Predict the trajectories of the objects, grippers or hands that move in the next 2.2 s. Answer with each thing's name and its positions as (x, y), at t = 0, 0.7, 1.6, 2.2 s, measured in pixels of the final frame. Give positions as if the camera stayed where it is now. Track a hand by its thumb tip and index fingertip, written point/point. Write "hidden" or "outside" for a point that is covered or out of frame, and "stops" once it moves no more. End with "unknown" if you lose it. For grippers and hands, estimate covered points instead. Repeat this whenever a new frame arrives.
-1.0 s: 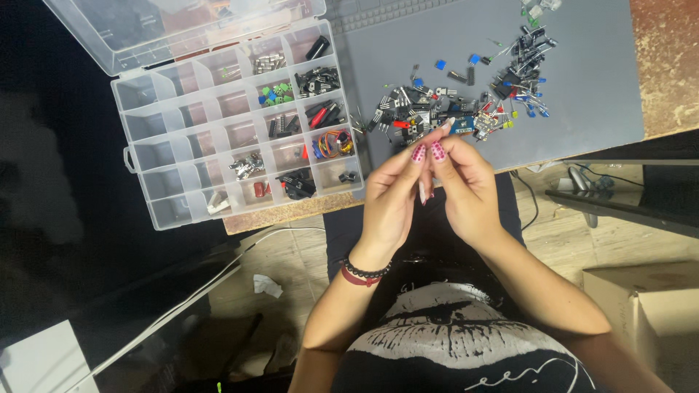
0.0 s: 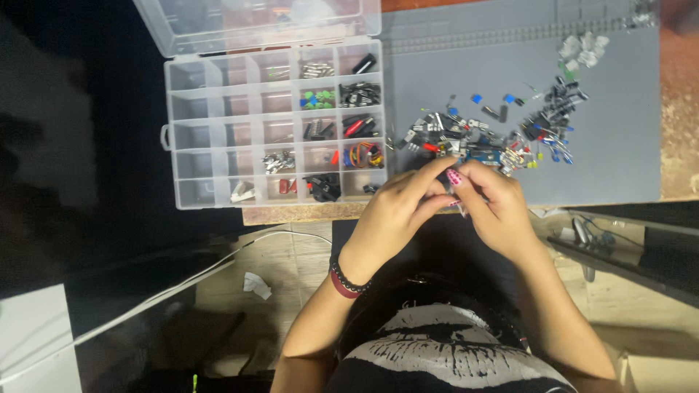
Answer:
small wire-leaded electronic component: (450, 172) (436, 175) (400, 178) (363, 165)
left hand: (456, 199)/(457, 158) (426, 189)/(431, 205) (385, 190)/(394, 199) (352, 178)/(355, 165)
right hand: (454, 176)/(453, 194) (448, 176)/(436, 199) (414, 175)/(408, 201) (441, 156)/(437, 181)

